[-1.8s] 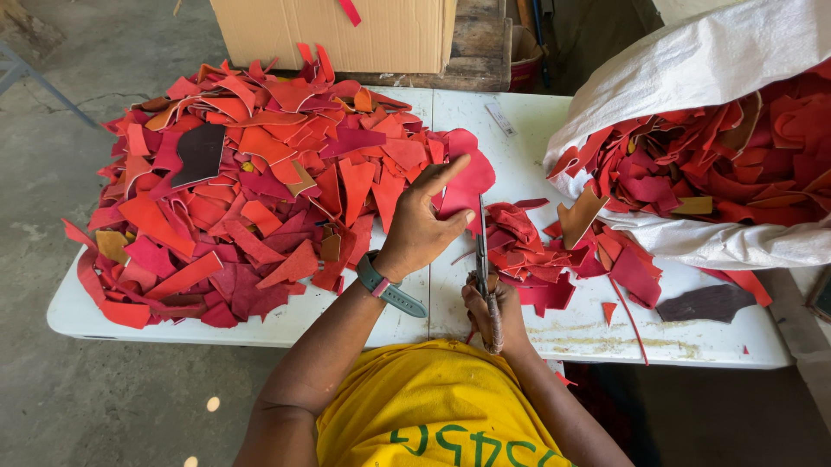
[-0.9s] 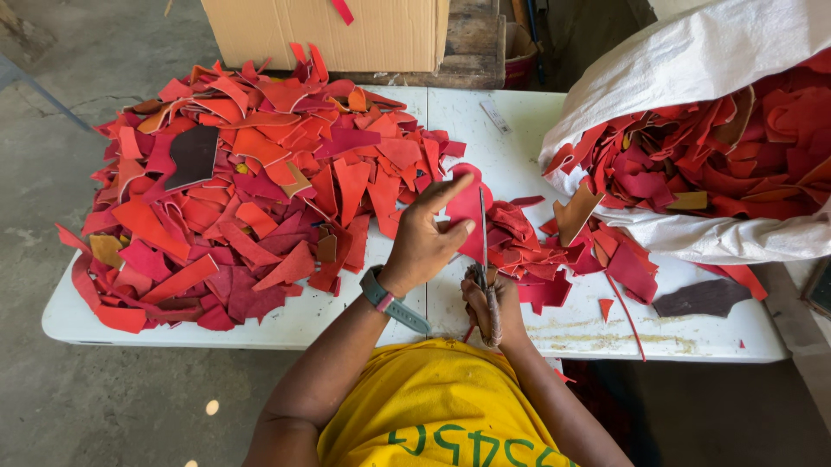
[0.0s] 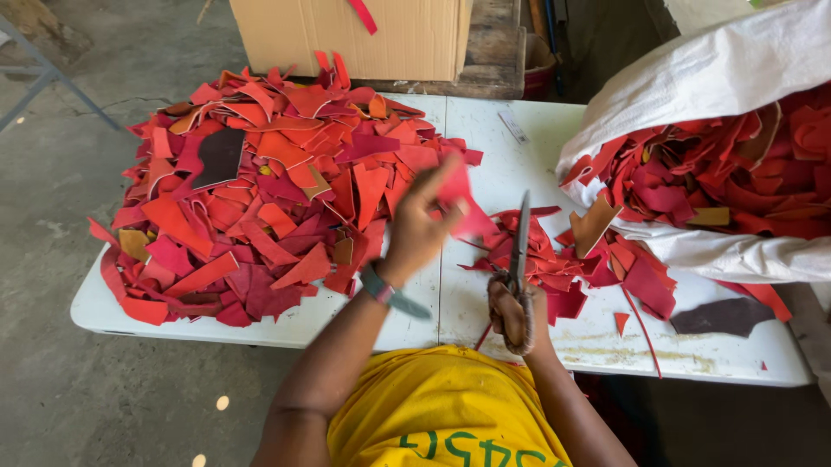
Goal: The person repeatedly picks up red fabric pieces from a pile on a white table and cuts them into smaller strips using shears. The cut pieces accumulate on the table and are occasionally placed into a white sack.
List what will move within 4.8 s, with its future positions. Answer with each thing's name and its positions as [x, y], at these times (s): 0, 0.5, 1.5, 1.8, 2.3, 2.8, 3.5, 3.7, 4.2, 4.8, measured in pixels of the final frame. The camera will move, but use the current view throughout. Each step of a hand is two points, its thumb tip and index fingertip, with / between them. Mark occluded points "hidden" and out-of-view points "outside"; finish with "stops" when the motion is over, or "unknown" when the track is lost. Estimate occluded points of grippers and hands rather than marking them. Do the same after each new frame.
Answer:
shears with wrapped handles: [515, 275] [562, 276] [595, 289] [593, 287] [637, 263] [631, 239] [527, 266] [526, 262] [526, 263] [508, 275]
long tapered crimson fabric piece: hidden hidden hidden [532, 214] [541, 247] [515, 230] [483, 176] [482, 176] [489, 203] [475, 186]
left hand: [462, 204]/[453, 154] [310, 104]/[289, 70] [524, 245]/[500, 243] [526, 222]/[516, 218] [522, 262]/[526, 237] [519, 236]/[500, 200] [496, 182]/[489, 173] [495, 184]/[490, 169] [505, 209]/[502, 202] [488, 193]/[483, 182]
right hand: [495, 287]/[494, 299] [539, 287]/[538, 305] [569, 296]/[563, 311] [569, 294]/[562, 311] [574, 275]/[591, 276] [561, 236]/[580, 239] [515, 279]/[531, 285] [512, 277]/[532, 286] [506, 272]/[504, 275] [495, 279]/[507, 287]

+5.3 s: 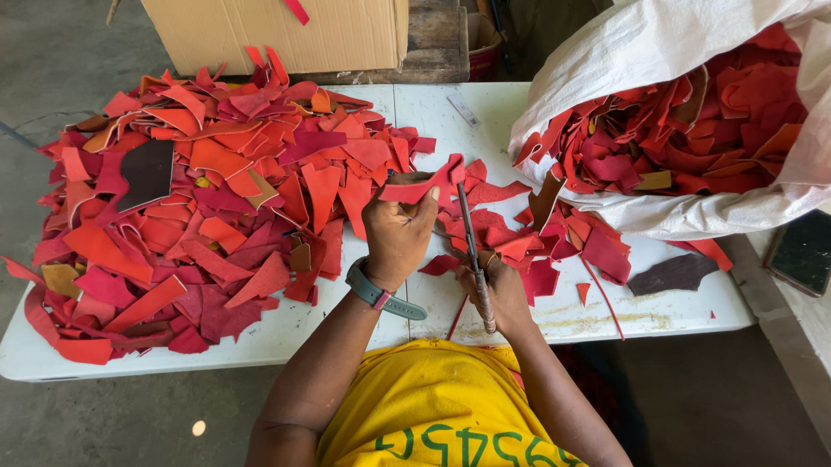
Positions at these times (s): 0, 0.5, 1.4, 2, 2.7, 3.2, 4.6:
shears with wrapped handles: [474, 257] [487, 247] [526, 225] [465, 268] [466, 264] [469, 259] [477, 259]
long tapered crimson fabric piece: [425, 185] [453, 212] [452, 214] [424, 163] [433, 179] [440, 197] [458, 241]
left hand: [434, 189]/[430, 181] [465, 220]/[460, 218] [448, 226]/[438, 179] [436, 187]/[431, 144] [440, 204]/[440, 154] [451, 224]/[451, 175] [461, 242]/[463, 201]
right hand: [462, 271]/[468, 275] [469, 264]/[451, 266] [474, 247]/[477, 243] [451, 293]/[447, 281] [449, 279]/[450, 283] [453, 277]/[451, 276] [458, 278]/[455, 286]

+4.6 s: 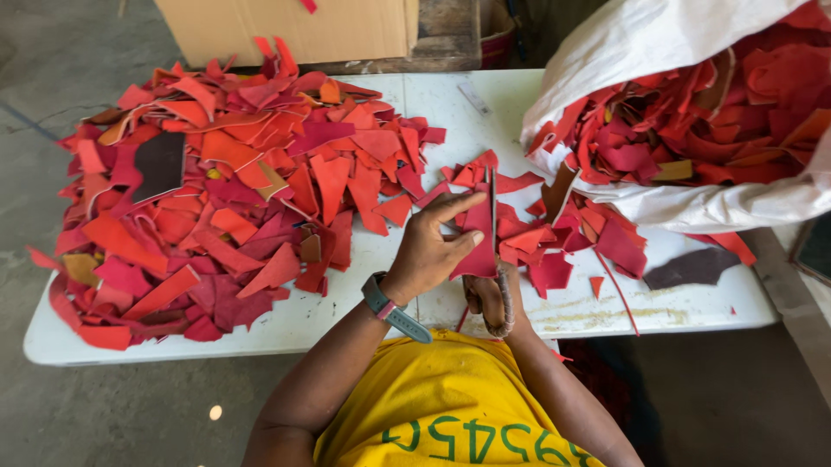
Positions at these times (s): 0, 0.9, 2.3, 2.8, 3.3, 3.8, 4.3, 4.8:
shears with wrapped handles: [493, 253] [592, 271] [582, 274] [552, 232] [509, 254] [474, 264] [473, 256] [478, 252]
long tapered crimson fabric piece: [476, 233] [271, 124] stops
notched orange-red fabric piece: hidden hidden [484, 197] [499, 210] [460, 153] [452, 150] [453, 157] [465, 178]
left hand: [479, 235]/[482, 193] [393, 165]/[396, 144] [478, 185]/[470, 151] [496, 215]/[505, 165] [456, 189]/[458, 151] [451, 193]/[457, 150] [453, 200]/[456, 151] [462, 202]/[463, 157]
right hand: [473, 272]/[470, 279] [563, 281]/[560, 300] [555, 283]/[551, 297] [499, 251]/[491, 256] [475, 272]/[478, 283] [458, 281]/[456, 266] [457, 274]/[459, 281] [462, 270]/[460, 276]

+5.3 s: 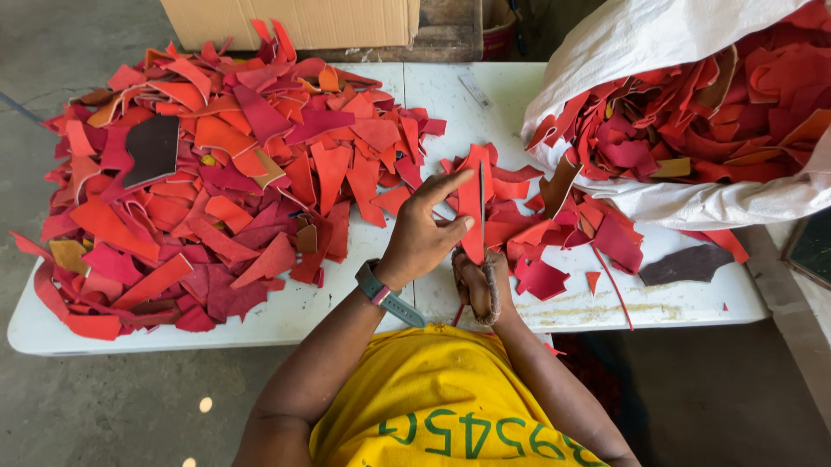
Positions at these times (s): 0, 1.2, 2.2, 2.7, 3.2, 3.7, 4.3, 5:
shears with wrapped handles: [484, 246] [589, 268] [583, 267] [565, 213] [570, 196] [568, 193] [493, 239] [488, 238]
notched orange-red fabric piece: [473, 201] [300, 107] [264, 102] stops
irregular pinkish-red fabric piece: hidden hidden [455, 171] [485, 223] [476, 198] [474, 197] [480, 181] [470, 187]
left hand: [469, 220]/[471, 169] [306, 118]/[294, 94] [463, 192]/[457, 176] [485, 219]/[489, 215] [463, 189]/[473, 196] [482, 234]/[496, 197] [484, 198]/[483, 164] [479, 197]/[478, 167]
right hand: [460, 258]/[458, 269] [563, 282]/[562, 301] [555, 276]/[554, 296] [504, 236]/[516, 221] [506, 216]/[524, 208] [505, 205]/[522, 199] [475, 261]/[464, 260] [469, 249]/[467, 261]

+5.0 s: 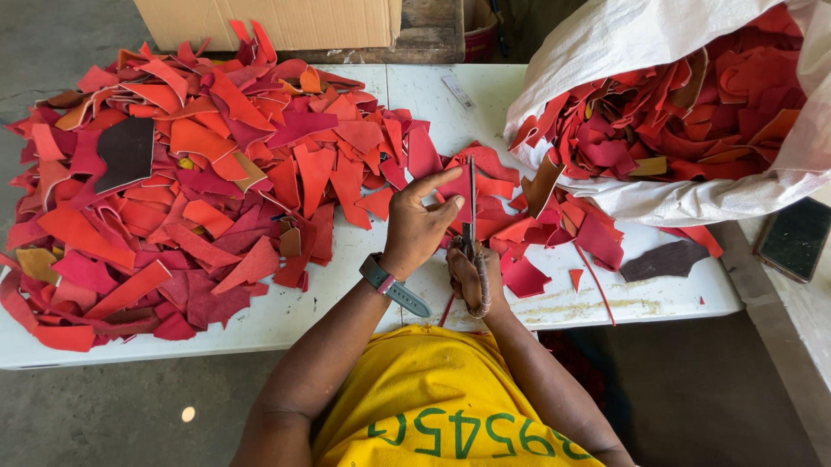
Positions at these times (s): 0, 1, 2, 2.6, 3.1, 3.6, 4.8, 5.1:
shears with wrapped handles: [471, 239] [483, 270] [488, 257] [534, 213] [463, 253] [468, 252] [480, 248] [502, 249]
irregular pinkish-red fabric piece: [452, 188] [434, 203] [461, 233] [454, 216] [429, 151] [444, 179] [458, 215] [343, 134]
left hand: [461, 198]/[460, 169] [431, 209]/[453, 205] [460, 240]/[463, 218] [459, 227]/[449, 186] [437, 174]/[428, 136] [448, 193]/[450, 166] [463, 222]/[465, 193] [336, 136]/[332, 115]
right hand: [453, 250]/[451, 263] [472, 295]/[465, 288] [475, 279]/[473, 288] [468, 233]/[481, 224] [452, 283]/[445, 267] [452, 274]/[452, 271] [461, 261]/[460, 277] [485, 264]/[483, 280]

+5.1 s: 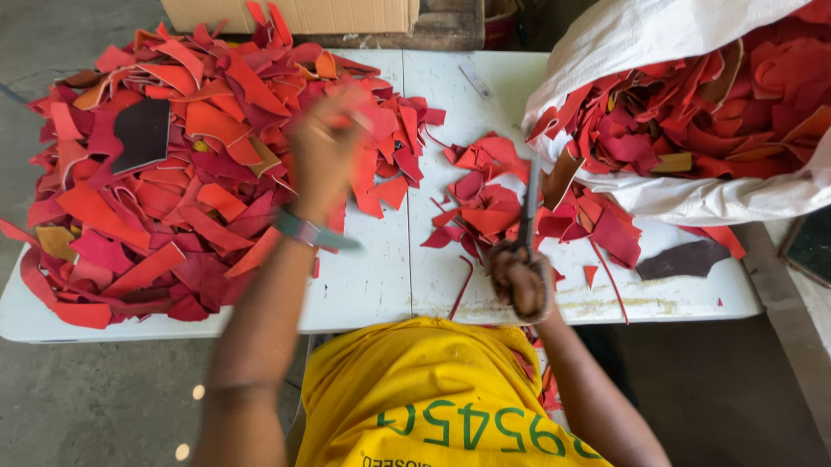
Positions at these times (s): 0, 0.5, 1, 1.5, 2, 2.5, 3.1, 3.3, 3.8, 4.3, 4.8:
shears with wrapped handles: [525, 243] [581, 264] [576, 259] [568, 266] [551, 209] [510, 238] [477, 249] [476, 248] [477, 252] [475, 246] [484, 249]
triangular orange-red fabric piece: hidden hidden [499, 220] [486, 116] [491, 186] [452, 149] [446, 146] [445, 146] [450, 156] [453, 171] [469, 197]
left hand: [361, 121]/[357, 99] [355, 133]/[352, 109] [485, 237]/[469, 221] [463, 132]/[449, 90] [484, 188]/[490, 129] [456, 159]/[461, 129] [454, 169]/[454, 122] [454, 171]/[454, 124] [457, 177]/[459, 130] [458, 185]/[458, 141] [474, 210]/[477, 165]
right hand: [506, 257]/[503, 273] [557, 274]/[554, 294] [553, 269]/[551, 289] [533, 279]/[534, 290] [506, 224]/[500, 233] [485, 248]/[486, 265] [457, 272]/[455, 261] [457, 268]/[456, 257] [457, 269]/[456, 273] [457, 261]/[456, 266] [460, 261]/[458, 269]

